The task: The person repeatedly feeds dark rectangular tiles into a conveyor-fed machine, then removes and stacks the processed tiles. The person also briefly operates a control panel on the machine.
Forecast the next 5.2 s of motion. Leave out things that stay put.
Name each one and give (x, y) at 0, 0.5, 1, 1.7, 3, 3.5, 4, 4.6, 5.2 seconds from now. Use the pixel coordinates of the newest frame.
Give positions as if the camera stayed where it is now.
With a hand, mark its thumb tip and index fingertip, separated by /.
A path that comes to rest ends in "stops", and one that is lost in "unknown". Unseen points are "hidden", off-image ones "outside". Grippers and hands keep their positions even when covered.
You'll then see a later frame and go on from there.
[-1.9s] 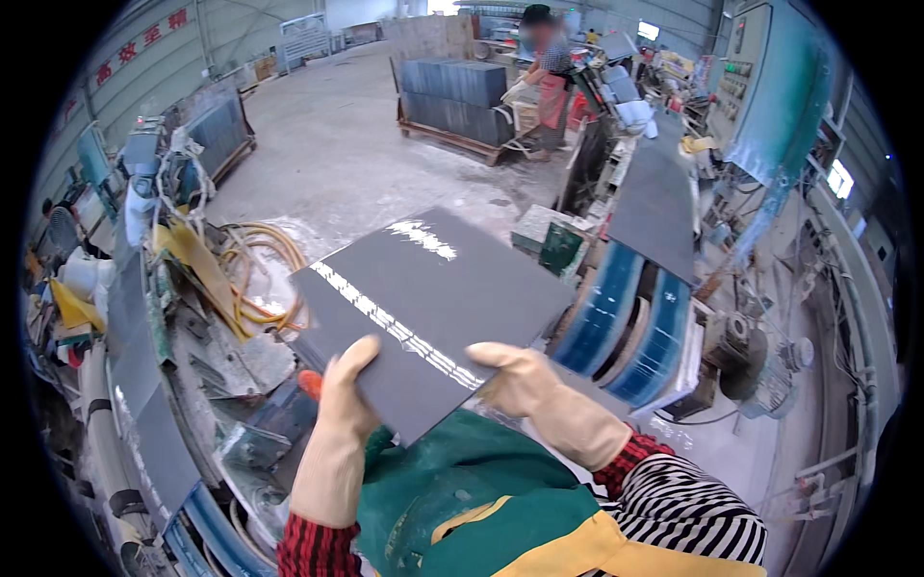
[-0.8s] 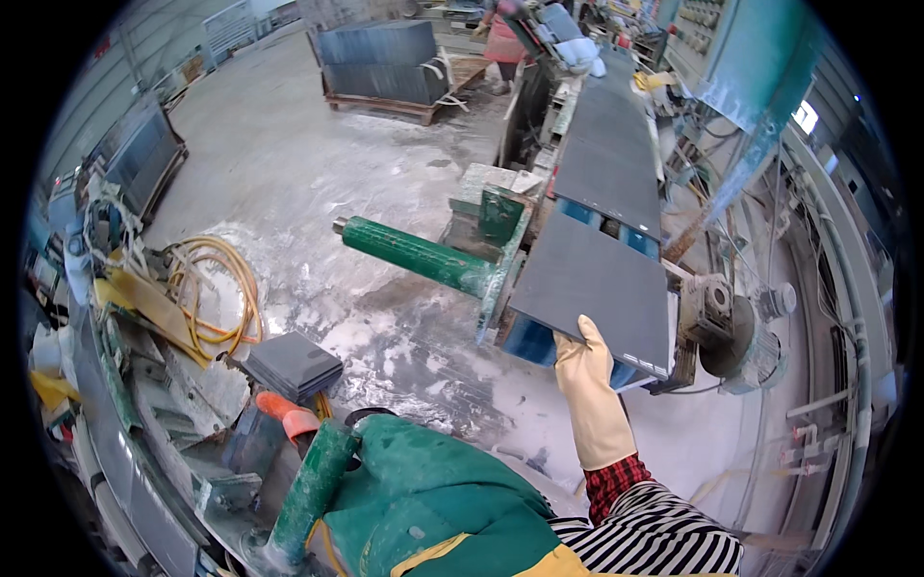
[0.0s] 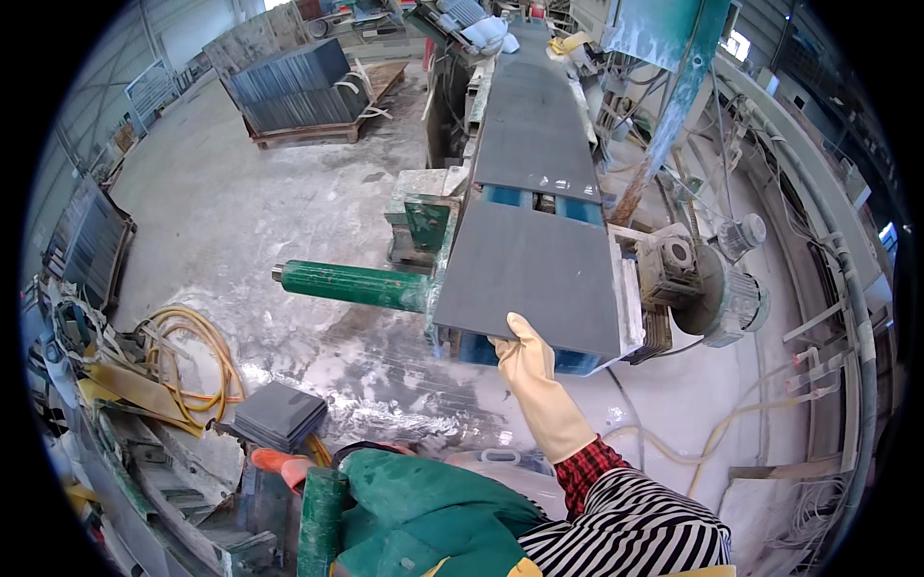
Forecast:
dark gray stone tile: (531, 274) (525, 251) (530, 240) (530, 238) (457, 258) stops
right hand: (515, 316)/(507, 309) (522, 287)/(521, 279) (539, 277)/(543, 266) (545, 271)/(528, 270) (286, 505)/(304, 510) (289, 508)/(313, 515) (294, 496)/(308, 512) (300, 483)/(316, 490) (299, 466)/(312, 482)

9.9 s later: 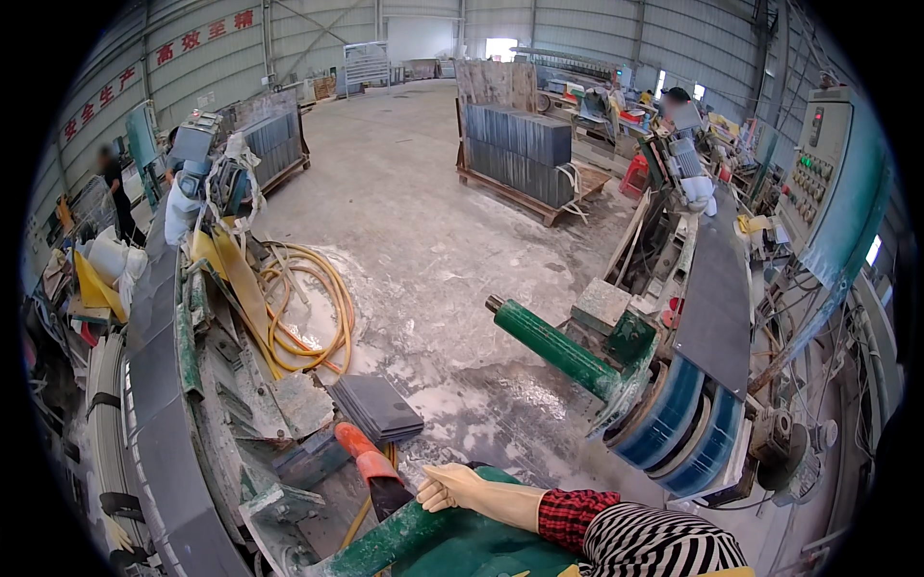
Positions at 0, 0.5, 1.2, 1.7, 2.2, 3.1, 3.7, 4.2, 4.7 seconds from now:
dark gray stone tile: (205, 552) (205, 552) (205, 552) hidden hidden (234, 550) (659, 442) (697, 425) (695, 404)
right hand: (427, 468)/(420, 490) (427, 467)/(421, 489) (423, 465)/(420, 490) (434, 455)/(448, 471) (432, 455)/(450, 470) (360, 487)/(318, 490) (703, 484)/(690, 464) (698, 464)/(694, 456) (695, 431)/(693, 424)

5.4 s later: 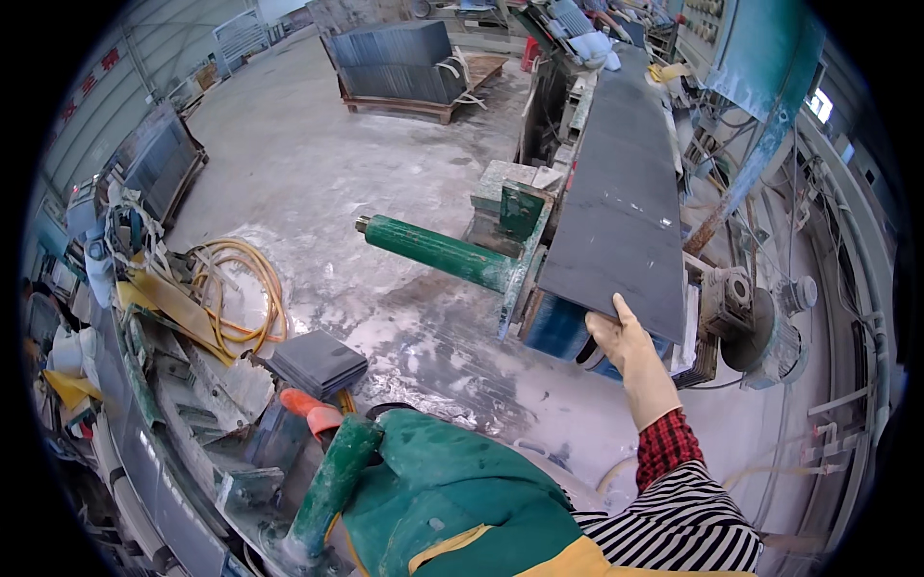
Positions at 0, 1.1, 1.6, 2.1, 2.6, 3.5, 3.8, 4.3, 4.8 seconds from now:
left hand: outside (220, 564)/(207, 567) (226, 566)/(212, 568) (230, 570)/(216, 571) (233, 573)/(218, 574) outside outside outside outside
right hand: (615, 295)/(607, 314) (375, 327)/(382, 345) (316, 406)/(320, 416) (313, 410)/(313, 423) stops

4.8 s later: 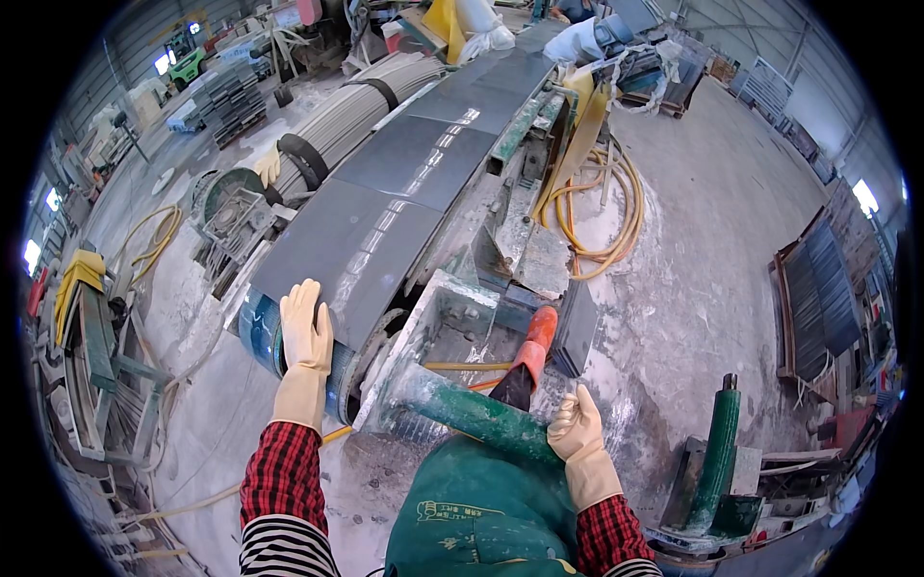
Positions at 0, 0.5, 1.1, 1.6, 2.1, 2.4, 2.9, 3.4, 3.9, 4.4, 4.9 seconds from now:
dark gray stone tile: (346, 257) (346, 257) (346, 257) (346, 257) (346, 257) (346, 257) (346, 257) (346, 257) (307, 301) (288, 345) (285, 357)
left hand: (321, 308)/(317, 287) (319, 314)/(315, 292) (313, 321)/(311, 300) (308, 327)/(308, 305) (305, 331)/(305, 311) (304, 335)/(303, 313) (301, 342)/(299, 319) (301, 347)/(293, 322) (285, 340)/(286, 335) (263, 390)/(269, 377) (271, 384)/(291, 365)

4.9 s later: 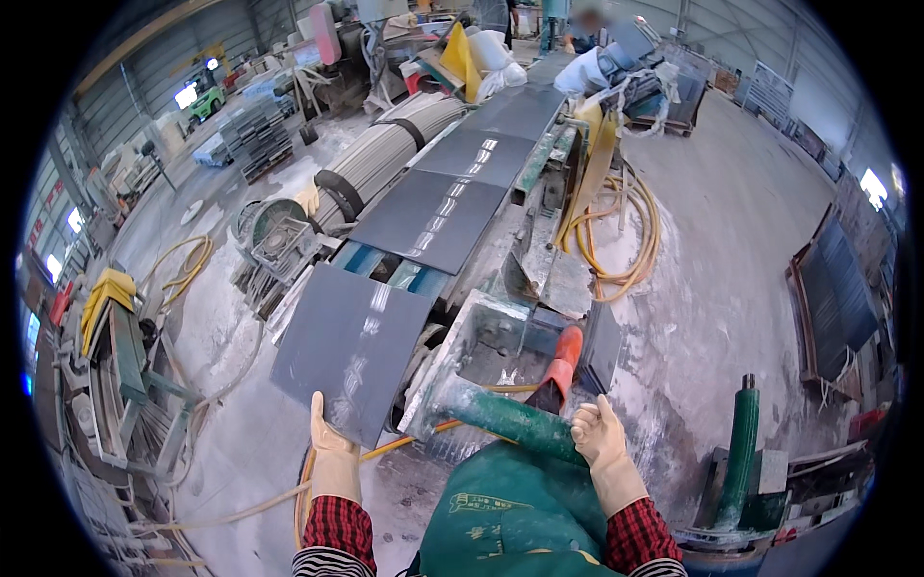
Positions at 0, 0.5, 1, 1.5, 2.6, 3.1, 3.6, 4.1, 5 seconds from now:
dark gray stone tile: (351, 348) (355, 363) (555, 345) (753, 553) outside outside outside outside hidden
left hand: (317, 393)/(336, 377) (296, 375)/(315, 354) (381, 326)/(402, 313) (736, 502)/(736, 502) (724, 566)/(723, 568) (723, 551)/(716, 552) (652, 350)/(653, 352) (423, 236)/(414, 218) (407, 296)/(395, 276)
right hand: (602, 394)/(597, 414) (616, 409)/(592, 421) (634, 400)/(590, 385) outside/(712, 572) outside outside outside outside (664, 393)/(652, 384)

